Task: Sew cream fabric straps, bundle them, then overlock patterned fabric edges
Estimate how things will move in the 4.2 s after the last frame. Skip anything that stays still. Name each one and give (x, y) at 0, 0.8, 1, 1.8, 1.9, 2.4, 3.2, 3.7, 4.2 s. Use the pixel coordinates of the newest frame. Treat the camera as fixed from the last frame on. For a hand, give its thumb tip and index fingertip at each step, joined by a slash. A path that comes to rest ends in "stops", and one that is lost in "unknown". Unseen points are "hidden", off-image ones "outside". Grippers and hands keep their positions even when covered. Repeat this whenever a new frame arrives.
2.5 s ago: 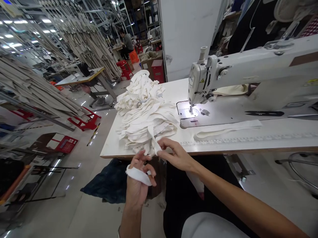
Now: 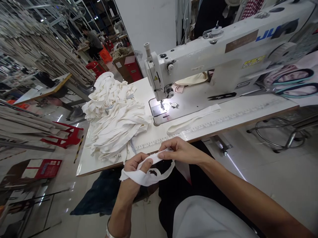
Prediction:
cream fabric strap loop: (139, 177) (131, 178) (132, 176) (133, 168) (131, 166) (139, 147) (141, 145) (146, 143) (153, 114)
cream fabric strap loop: (155, 158) (147, 157) (148, 158) (146, 152) (146, 151) (149, 136) (151, 133) (156, 129) (164, 109)
left hand: (152, 159)/(149, 166) (149, 162)/(144, 153) (145, 158)/(144, 158) (142, 152)/(142, 158) (142, 149)/(143, 152) (148, 134)/(147, 135) (149, 132)/(146, 135) (155, 126)/(152, 125) (163, 108)/(161, 110)
right hand: (158, 158)/(159, 159) (155, 156)/(150, 153) (152, 153)/(151, 157) (149, 148)/(148, 151) (148, 147)/(148, 151) (150, 134)/(151, 138) (153, 131)/(155, 136) (159, 123)/(160, 128) (166, 106)/(166, 109)

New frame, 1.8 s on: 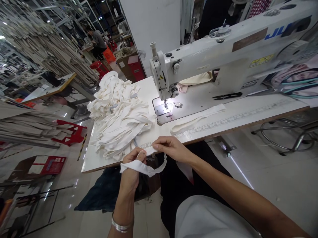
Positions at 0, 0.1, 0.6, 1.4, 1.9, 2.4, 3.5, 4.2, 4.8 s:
cream fabric strap loop: (137, 166) (135, 163) (143, 146) (145, 143) (150, 142) (156, 113) (158, 112) (160, 116) (159, 116)
cream fabric strap loop: (150, 151) (150, 150) (153, 135) (154, 132) (160, 128) (168, 108) (169, 105) (169, 107) (167, 104)
left hand: (146, 150)/(146, 156) (146, 148)/(146, 151) (152, 133)/(150, 133) (153, 130)/(149, 133) (159, 125)/(156, 124) (167, 107)/(164, 109) (168, 103)/(163, 106) (167, 107)/(164, 107) (163, 104)/(163, 107)
right hand: (153, 147)/(152, 150) (152, 145)/(151, 149) (153, 132)/(155, 136) (156, 130)/(159, 135) (163, 122)/(163, 127) (170, 106)/(169, 109) (172, 102)/(170, 106) (173, 102)/(171, 105) (174, 106)/(174, 106)

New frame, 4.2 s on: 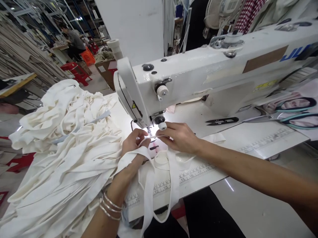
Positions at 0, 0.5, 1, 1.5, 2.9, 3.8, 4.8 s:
cream fabric strap loop: (141, 153) (137, 157) outside hidden outside outside outside
cream fabric strap loop: (153, 139) (150, 140) outside hidden hidden hidden hidden
cream fabric strap loop: hidden hidden hidden hidden outside (75, 186) outside
left hand: (151, 138)/(147, 137) (144, 137)/(145, 142) outside/(120, 217) unknown
right hand: (160, 134)/(156, 136) (161, 144)/(160, 144) outside outside outside (104, 160)/(116, 173) unknown

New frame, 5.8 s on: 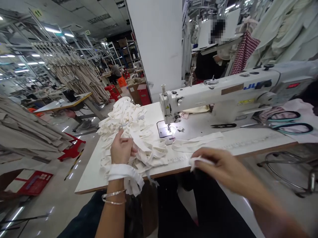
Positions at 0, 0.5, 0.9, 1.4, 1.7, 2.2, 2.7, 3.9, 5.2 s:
cream fabric strap loop: (125, 173) (139, 229) (128, 230) (138, 229) (136, 227) (138, 236) (130, 200) outside hidden
cream fabric strap loop: (148, 147) (161, 171) (157, 175) (158, 175) (158, 174) (149, 210) (140, 172) (128, 198) (122, 224)
cream fabric strap loop: hidden hidden hidden hidden hidden (140, 142) (156, 156) (150, 174) (129, 223)
left hand: (132, 137)/(123, 129) (162, 171)/(161, 168) (158, 174)/(156, 179) (157, 174)/(156, 181) (156, 172)/(155, 179) (157, 199)/(160, 185) (146, 155)/(144, 148) (151, 176)/(145, 179) (145, 226)/(162, 192)

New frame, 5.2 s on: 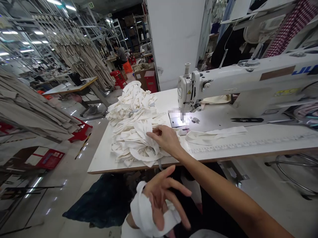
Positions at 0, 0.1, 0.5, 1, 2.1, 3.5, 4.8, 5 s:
cream fabric strap loop: hidden hidden (135, 208) (151, 206) hidden hidden hidden hidden
cream fabric strap loop: (139, 212) (143, 216) (139, 193) (155, 192) hidden hidden hidden hidden
cream fabric strap loop: (147, 212) (153, 206) (138, 179) (154, 178) hidden hidden hidden hidden
cream fabric strap loop: (147, 132) (147, 135) (180, 129) (197, 135) (176, 165) (142, 183) hidden hidden
cream fabric strap loop: hidden hidden hidden hidden hidden (154, 150) (162, 175) (163, 180)
left hand: (166, 218)/(179, 183) (175, 197)/(169, 163) (153, 150)/(149, 145) (169, 146)/(166, 146) (173, 163)/(171, 171) (158, 162)/(151, 144) (146, 173)/(154, 163) (159, 173)/(160, 183)
right hand: (148, 132)/(153, 135) (148, 130)/(152, 133) (189, 121)/(188, 126) (210, 121)/(211, 127) (180, 160)/(179, 166) (153, 153)/(156, 156) (164, 174)/(165, 179) (163, 174)/(163, 177)

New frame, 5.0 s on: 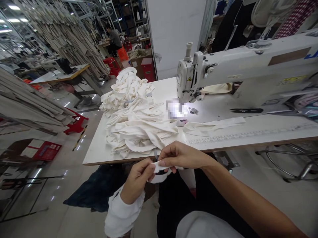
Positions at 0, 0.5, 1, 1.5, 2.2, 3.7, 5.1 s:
cream fabric strap loop: (159, 171) (154, 164) (151, 162) (135, 178) (137, 187) hidden hidden
cream fabric strap loop: hidden hidden hidden hidden (145, 142) (157, 157) (134, 184)
left hand: (155, 164)/(156, 174) (144, 165)/(147, 171) (142, 162)/(144, 169) (140, 184)/(141, 189) (149, 145)/(136, 135) (151, 157)/(150, 162) (124, 149)/(127, 157)
right hand: (159, 166)/(160, 168) (157, 159)/(161, 163) (155, 156)/(158, 160) (145, 158)/(147, 160) (151, 149)/(156, 152) (158, 155)/(160, 156) (190, 141)/(193, 146)

